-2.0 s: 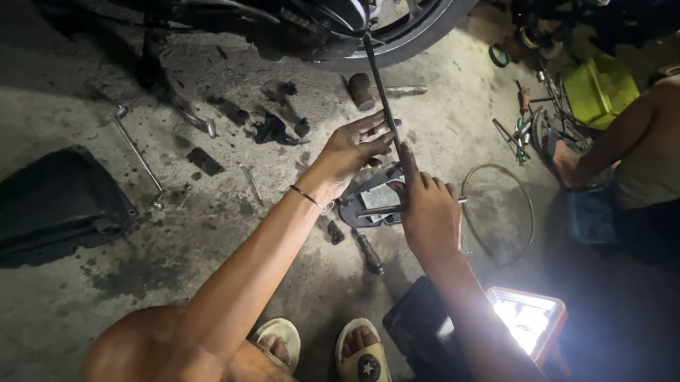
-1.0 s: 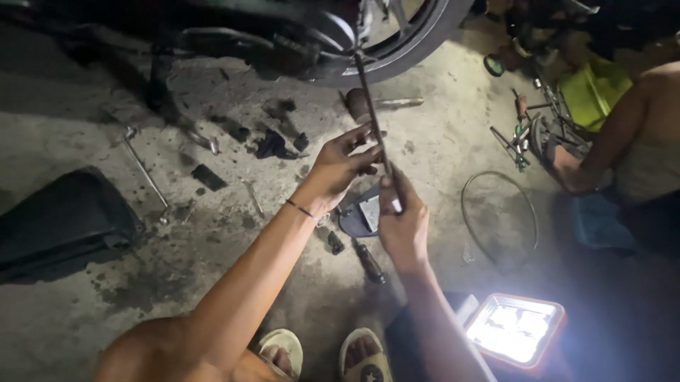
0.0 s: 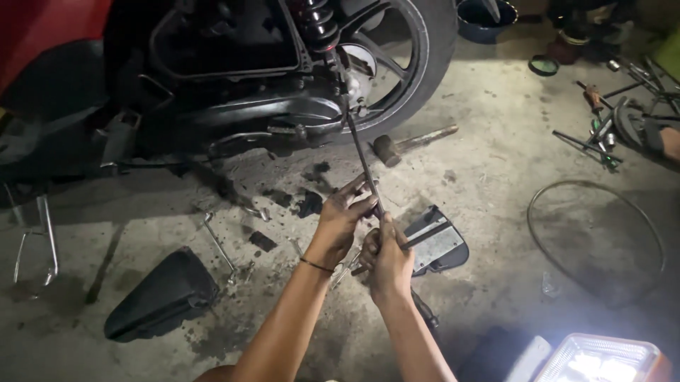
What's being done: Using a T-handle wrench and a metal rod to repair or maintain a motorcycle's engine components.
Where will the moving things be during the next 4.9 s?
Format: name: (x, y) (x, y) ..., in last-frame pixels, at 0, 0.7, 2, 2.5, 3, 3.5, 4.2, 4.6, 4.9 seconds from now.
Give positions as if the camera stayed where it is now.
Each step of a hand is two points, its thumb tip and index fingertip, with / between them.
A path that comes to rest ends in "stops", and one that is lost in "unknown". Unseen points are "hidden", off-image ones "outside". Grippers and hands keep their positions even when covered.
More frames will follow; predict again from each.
left hand: (377, 202)/(367, 178) (368, 199)/(364, 178) stops
right hand: (386, 217)/(371, 223) (368, 228)/(377, 217) (374, 219)/(363, 219) (363, 228)/(374, 212) (376, 217)/(364, 216) (371, 239)/(370, 220) (368, 216)/(361, 214) (361, 231)/(371, 219) (363, 233)/(374, 215)

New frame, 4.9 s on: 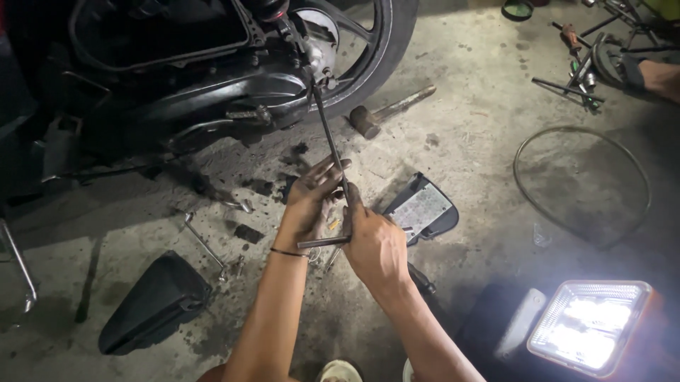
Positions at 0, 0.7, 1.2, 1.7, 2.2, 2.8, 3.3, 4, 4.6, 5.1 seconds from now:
right hand: (343, 215)/(353, 194) (346, 219)/(348, 200) (352, 254)/(353, 211) (348, 245)/(350, 222) (342, 237)/(346, 231) (355, 247)/(352, 214) (356, 247)/(349, 216) (363, 250)/(342, 220) (348, 232)/(355, 217) (349, 236)/(341, 219)

